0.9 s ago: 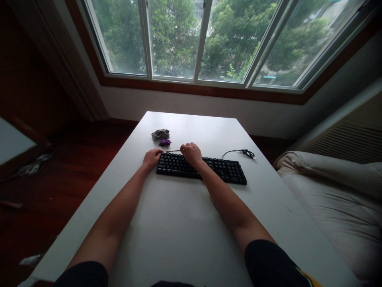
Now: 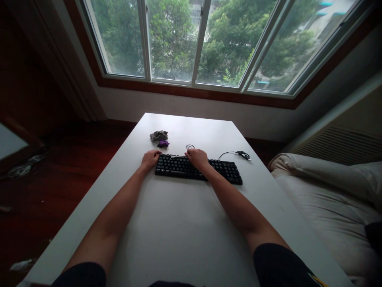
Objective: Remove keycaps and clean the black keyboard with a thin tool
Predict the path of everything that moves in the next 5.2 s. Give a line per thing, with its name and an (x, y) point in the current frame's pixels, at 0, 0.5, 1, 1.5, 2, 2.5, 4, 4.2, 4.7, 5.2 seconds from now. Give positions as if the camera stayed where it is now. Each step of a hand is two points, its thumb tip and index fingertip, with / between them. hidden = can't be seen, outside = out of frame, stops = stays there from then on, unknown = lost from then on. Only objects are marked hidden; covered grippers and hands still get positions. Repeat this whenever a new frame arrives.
thin white cleaning brush: (180, 156) (174, 156) (177, 156) (194, 159) (198, 159) (197, 160) (220, 163) (230, 164) (225, 163) (249, 172)
right hand: (186, 154)/(189, 156) (180, 155)/(183, 156) (183, 155)/(186, 156) (200, 156)/(203, 158) (207, 157)/(208, 159) (205, 156)/(206, 159) (229, 159)/(230, 163) (241, 163)/(241, 167) (236, 162)/(236, 166) (262, 170)/(261, 174)

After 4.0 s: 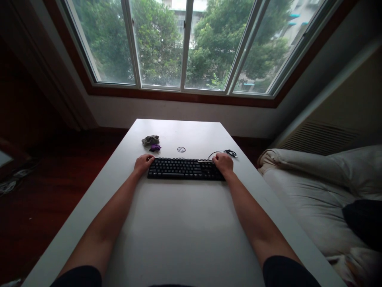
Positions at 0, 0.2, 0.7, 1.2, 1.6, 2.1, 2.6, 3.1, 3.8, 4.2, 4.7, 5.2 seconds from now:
thin white cleaning brush: (207, 161) (216, 162) (212, 161) (234, 167) (221, 166) (219, 166) (220, 166) (196, 169) (210, 165) (200, 164) (201, 164) (196, 165)
right hand: (215, 157)/(216, 160) (225, 160)/(226, 163) (221, 159)/(221, 162) (244, 165)/(244, 168) (231, 163)/(231, 167) (229, 163)/(229, 166) (230, 162)/(229, 166) (201, 166)/(206, 166) (217, 161)/(219, 166) (206, 163)/(209, 166) (208, 163)/(209, 165) (207, 165)/(202, 165)

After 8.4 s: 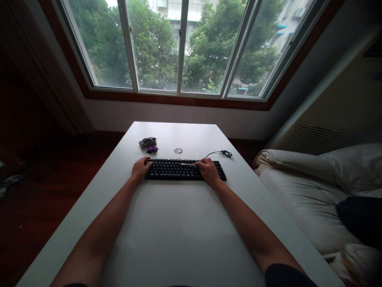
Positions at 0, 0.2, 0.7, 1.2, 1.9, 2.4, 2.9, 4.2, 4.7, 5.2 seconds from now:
thin white cleaning brush: (190, 164) (190, 164) (188, 165) (189, 164) (186, 163) (186, 164) (188, 164) (183, 164) stops
right hand: (201, 167)/(194, 164) (201, 167)/(194, 164) (200, 168)/(192, 165) (202, 166)/(194, 164) (199, 167)/(191, 164) (198, 167)/(190, 164) (198, 167)/(191, 164) (195, 168)/(187, 165) stops

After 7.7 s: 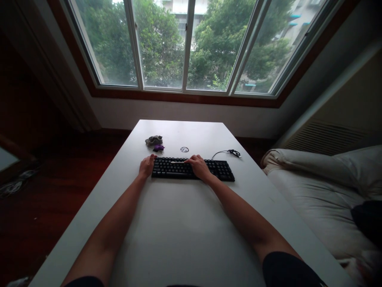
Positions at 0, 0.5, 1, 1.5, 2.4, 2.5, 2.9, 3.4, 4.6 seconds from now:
thin white cleaning brush: (180, 162) (202, 163) (226, 166) (244, 166) (171, 165) (167, 165) (167, 165) (186, 166) (178, 165)
right hand: (192, 164)/(184, 162) (216, 166)/(208, 164) (240, 167)/(232, 165) (256, 169)/(249, 167) (183, 165)/(175, 164) (179, 166)/(170, 164) (179, 165)/(170, 163) (199, 167)/(190, 166) (190, 167)/(182, 166)

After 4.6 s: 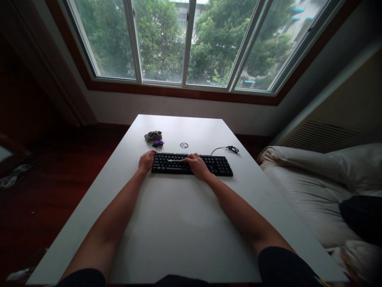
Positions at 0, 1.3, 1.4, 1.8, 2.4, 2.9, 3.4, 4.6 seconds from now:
thin white cleaning brush: (177, 160) (173, 160) (176, 160) (201, 161) (210, 163) (231, 165) (237, 165) (239, 168)
right hand: (190, 162)/(181, 160) (183, 160)/(177, 160) (187, 160)/(180, 161) (211, 163)/(205, 163) (221, 160)/(218, 160) (243, 163)/(240, 161) (248, 165)/(246, 163) (251, 165)/(248, 165)

